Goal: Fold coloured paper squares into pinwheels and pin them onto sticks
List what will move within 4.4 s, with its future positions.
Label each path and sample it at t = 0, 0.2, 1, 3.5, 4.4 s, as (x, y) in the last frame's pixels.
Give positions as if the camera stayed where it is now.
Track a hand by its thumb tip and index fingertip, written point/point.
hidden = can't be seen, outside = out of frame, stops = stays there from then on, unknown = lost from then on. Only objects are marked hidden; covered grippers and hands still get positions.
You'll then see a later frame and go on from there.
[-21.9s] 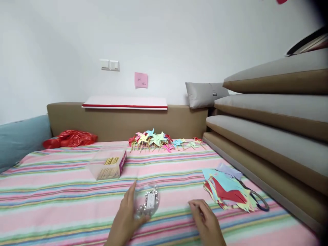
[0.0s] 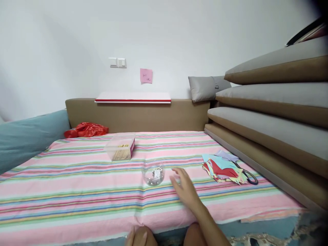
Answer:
round clear plastic pin container: (154, 175) (154, 174) (162, 175) (151, 147) (151, 147)
right hand: (173, 177)/(172, 172) (157, 161)/(158, 159) (168, 160)/(166, 161) (195, 155)/(189, 179) (172, 149)/(171, 167)

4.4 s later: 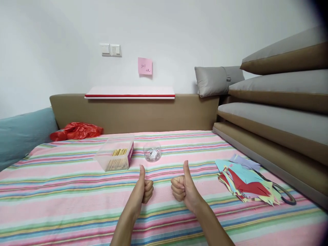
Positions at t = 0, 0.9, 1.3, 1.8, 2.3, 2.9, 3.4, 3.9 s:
left hand: (144, 166)/(143, 189) (134, 169)/(143, 195) (136, 168)/(138, 193) (127, 170)/(136, 193) (131, 170)/(137, 195) (136, 170)/(141, 195) (136, 170)/(140, 196) (150, 186)/(142, 205)
right hand: (184, 161)/(183, 186) (192, 163)/(190, 189) (190, 163)/(189, 189) (193, 163)/(191, 189) (190, 164)/(189, 190) (189, 165)/(189, 191) (188, 165)/(188, 191) (180, 173)/(186, 194)

